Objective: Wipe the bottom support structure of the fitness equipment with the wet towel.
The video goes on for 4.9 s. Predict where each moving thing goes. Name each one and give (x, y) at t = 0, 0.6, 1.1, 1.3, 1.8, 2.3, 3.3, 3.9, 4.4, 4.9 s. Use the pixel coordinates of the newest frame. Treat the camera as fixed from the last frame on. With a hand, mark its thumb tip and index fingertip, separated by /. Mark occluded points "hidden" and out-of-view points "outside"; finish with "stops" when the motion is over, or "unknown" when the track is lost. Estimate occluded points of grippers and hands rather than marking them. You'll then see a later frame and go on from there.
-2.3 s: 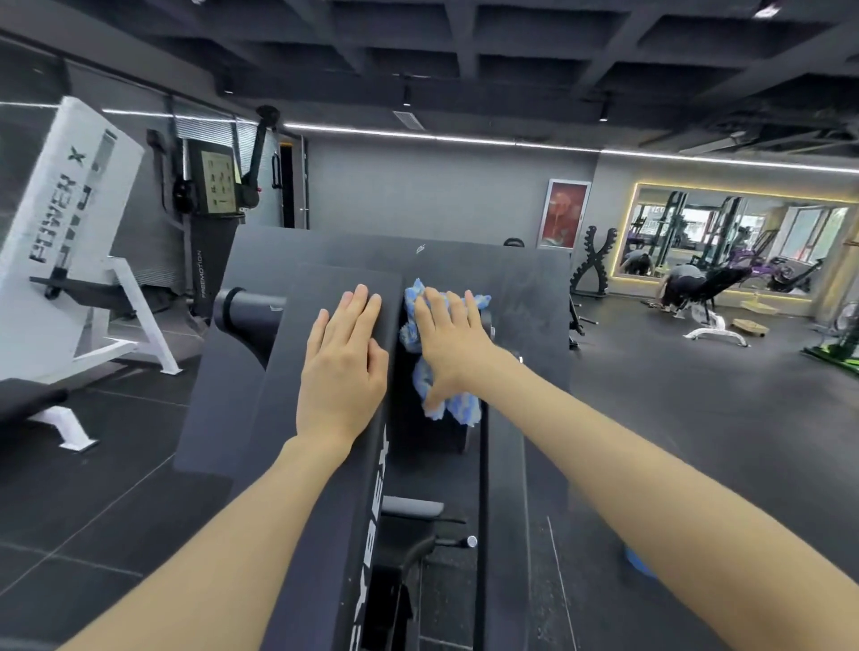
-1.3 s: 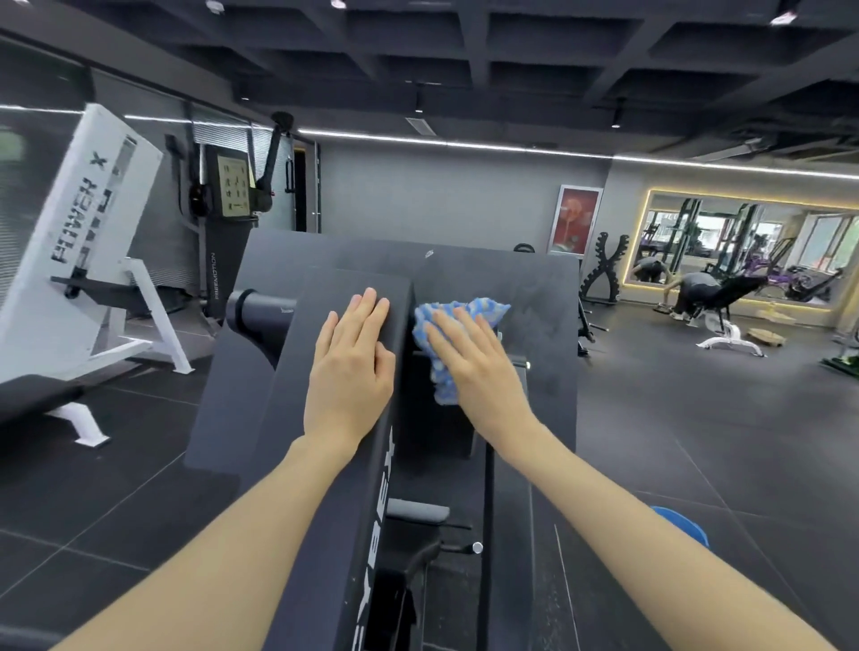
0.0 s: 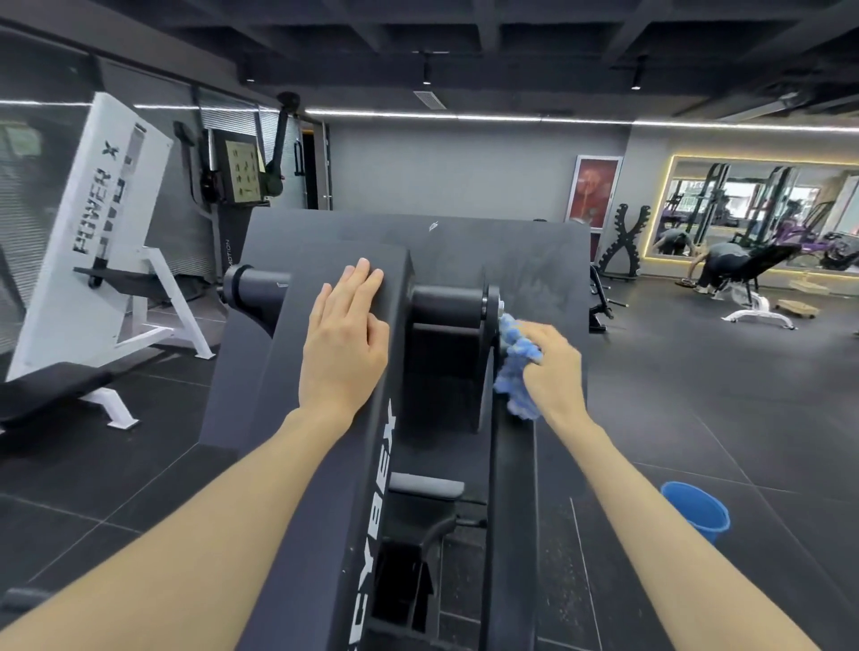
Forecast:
blue patterned towel: (517, 365) (442, 379) (438, 357) (437, 371) (440, 336) (446, 405) (449, 396) (440, 405) (436, 417) (432, 429)
right hand: (540, 363)/(509, 334) (451, 392)/(436, 384) (445, 366)/(438, 333) (434, 390)/(425, 365) (459, 354)/(447, 351) (435, 421)/(453, 385) (437, 409)/(443, 381) (409, 409)/(414, 376) (416, 438)/(420, 407) (410, 446)/(418, 408)

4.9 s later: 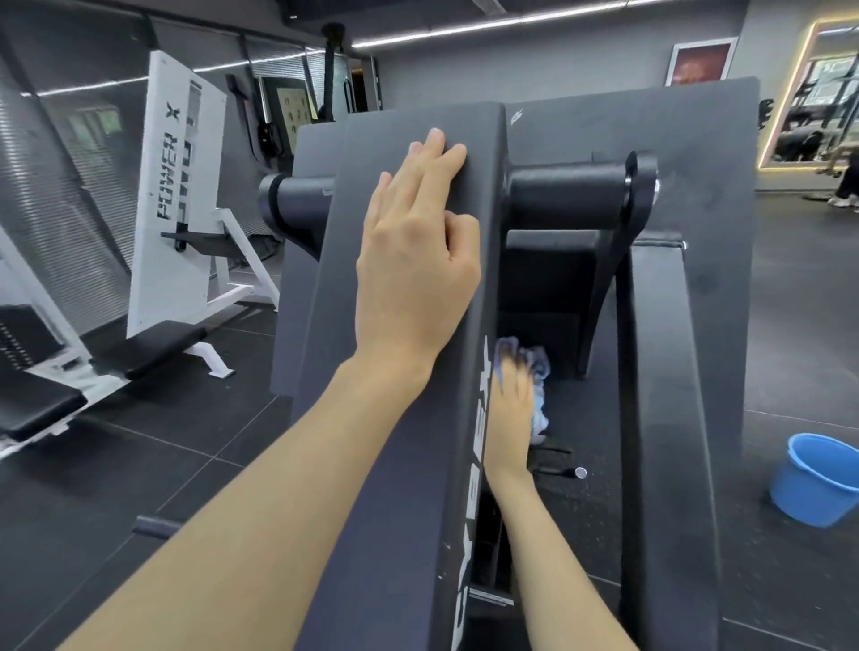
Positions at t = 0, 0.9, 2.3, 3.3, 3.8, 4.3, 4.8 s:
blue patterned towel: (526, 376) (477, 221) (437, 124) (559, 173) (384, 101) (410, 138) (414, 159)
left hand: (438, 212)/(453, 142) (382, 219)/(381, 150) (337, 146)/(338, 178) (335, 150)/(338, 189) stops
right hand: (499, 396)/(506, 351) (463, 240)/(461, 168) (394, 66)/(406, 118) (573, 123)/(564, 136) (385, 88)/(374, 64) (355, 140)/(370, 102) (365, 182)/(369, 147)

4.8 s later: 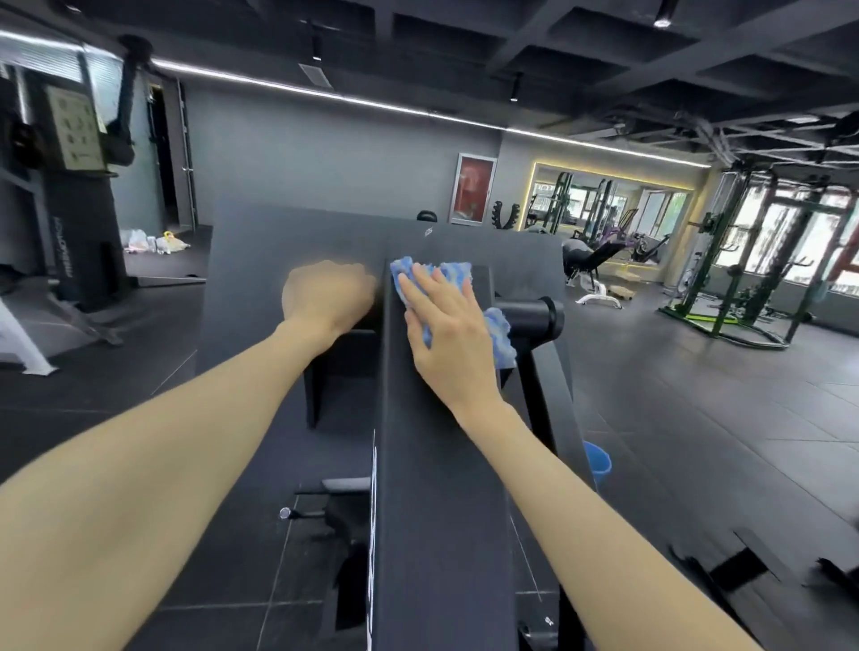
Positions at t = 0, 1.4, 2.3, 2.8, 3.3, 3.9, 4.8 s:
blue patterned towel: (451, 302) (505, 477) (488, 419) (458, 364) (451, 290) (481, 456) outside
left hand: (356, 270)/(348, 296) (458, 338)/(433, 293) (413, 343)/(433, 298) (307, 390)/(326, 359) (318, 443)/(352, 415) (343, 502)/(378, 503) outside
right hand: (417, 313)/(407, 285) (502, 483)/(492, 449) (454, 451)/(433, 412) (401, 367)/(392, 335) (413, 280)/(404, 249) (446, 462)/(433, 426) outside

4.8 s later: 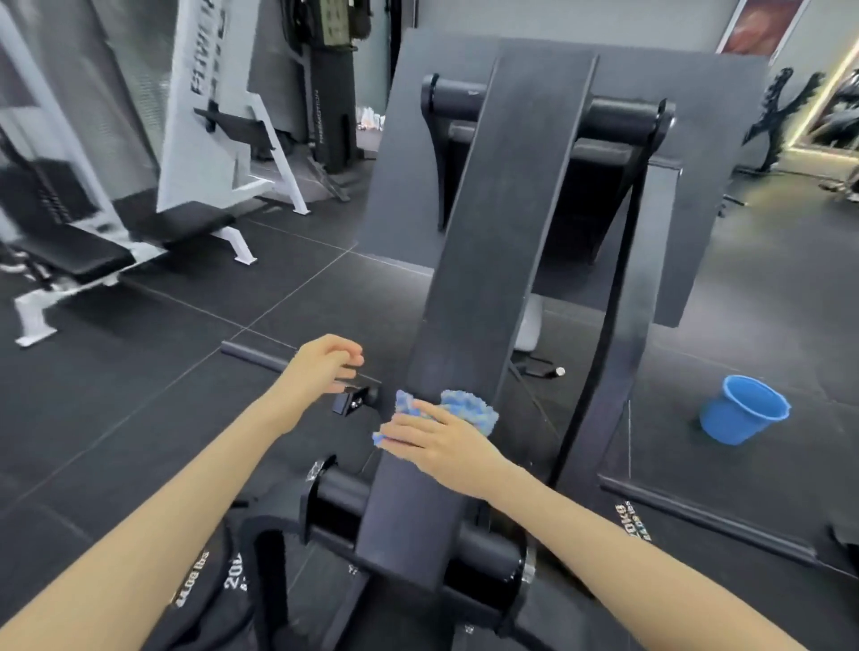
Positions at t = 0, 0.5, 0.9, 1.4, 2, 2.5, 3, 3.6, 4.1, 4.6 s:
blue patterned towel: (447, 413) (441, 447) (440, 418) (414, 450) (409, 452) (429, 418) (446, 440) (443, 442) (439, 446) (475, 391)
left hand: (346, 354)/(363, 351) (361, 408)/(371, 401) (413, 380)/(419, 379) (427, 456)/(408, 426) (385, 400)/(396, 411) (341, 366)/(366, 367) (350, 380)/(400, 410) (426, 361)/(419, 342) (380, 391)/(361, 398) (440, 421)/(473, 408)
right hand: (422, 438)/(389, 432) (415, 495)/(375, 466) (440, 382)/(438, 353) (434, 425)/(430, 401) (456, 392)/(446, 402) (509, 405)/(482, 403) (483, 401)/(478, 414) (476, 403)/(435, 427) (472, 420)/(534, 430) (467, 353)/(488, 360)

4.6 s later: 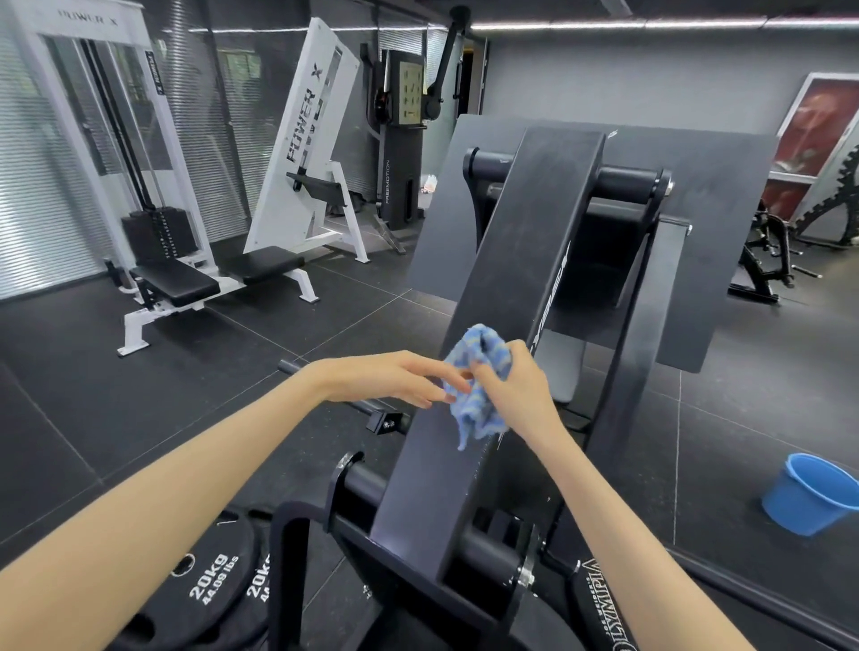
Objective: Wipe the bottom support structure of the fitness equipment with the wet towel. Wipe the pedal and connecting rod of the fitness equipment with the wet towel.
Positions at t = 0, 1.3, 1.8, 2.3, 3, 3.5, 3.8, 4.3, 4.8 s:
blue patterned towel: (478, 383) (507, 270) (498, 312) (485, 365) (464, 412) (505, 445) (477, 495) (490, 478) (511, 455)
left hand: (444, 396)/(473, 392) (376, 350)/(387, 346) (397, 345)/(411, 339) (389, 391)/(398, 385) (384, 437)/(391, 429) (431, 381)/(442, 397) (430, 388)/(422, 387) (429, 390)/(420, 388) (459, 292)/(455, 287)
right hand: (472, 349)/(491, 360) (478, 271)/(487, 241) (480, 326)/(464, 321) (477, 371)/(463, 343) (452, 417)/(435, 393) (518, 438)/(532, 424) (485, 481)/(483, 461) (502, 455)/(482, 456) (526, 434)/(511, 444)

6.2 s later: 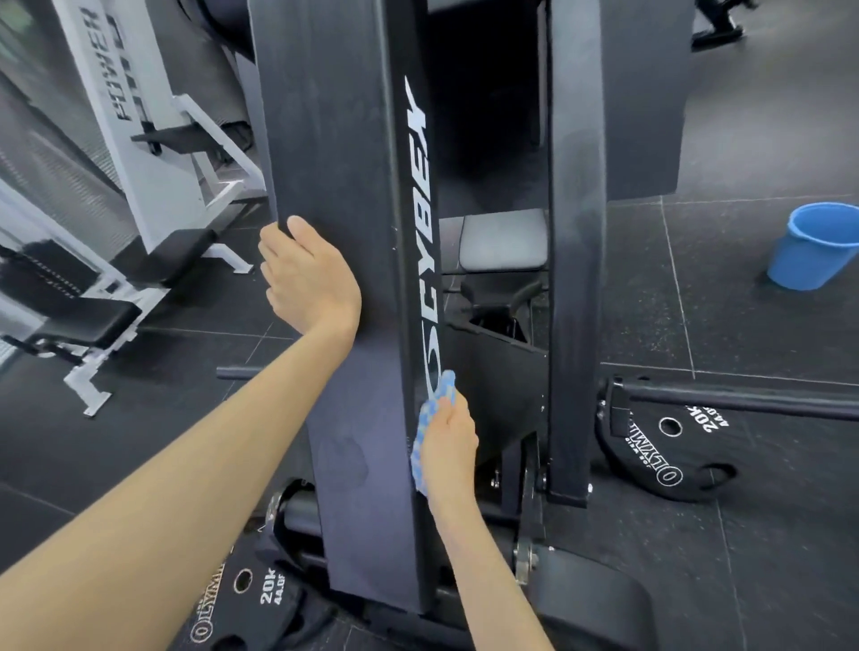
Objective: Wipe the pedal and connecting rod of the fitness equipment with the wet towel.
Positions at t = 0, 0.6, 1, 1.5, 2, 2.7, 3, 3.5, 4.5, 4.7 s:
blue patterned towel: (429, 423) (445, 477) (455, 495) (462, 547) (483, 528) (539, 575) (510, 476) (509, 476) (570, 610) (536, 622)
left hand: (283, 226)/(285, 234) (293, 243)/(282, 240) (310, 340)/(291, 321) (308, 337)/(295, 320) (310, 339)/(296, 323) (316, 338)/(304, 320) (319, 339)/(306, 318) (318, 340)/(299, 319) (310, 342)/(293, 320) (315, 342)/(300, 325)
right hand: (443, 375)/(424, 394) (443, 464)/(435, 484) (459, 541)/(471, 508) (443, 570)/(464, 514) (460, 498)/(478, 495) (560, 560)/(558, 551) (515, 486)/(519, 472) (501, 492)/(518, 485) (559, 650)/(554, 588) (539, 632)/(520, 590)

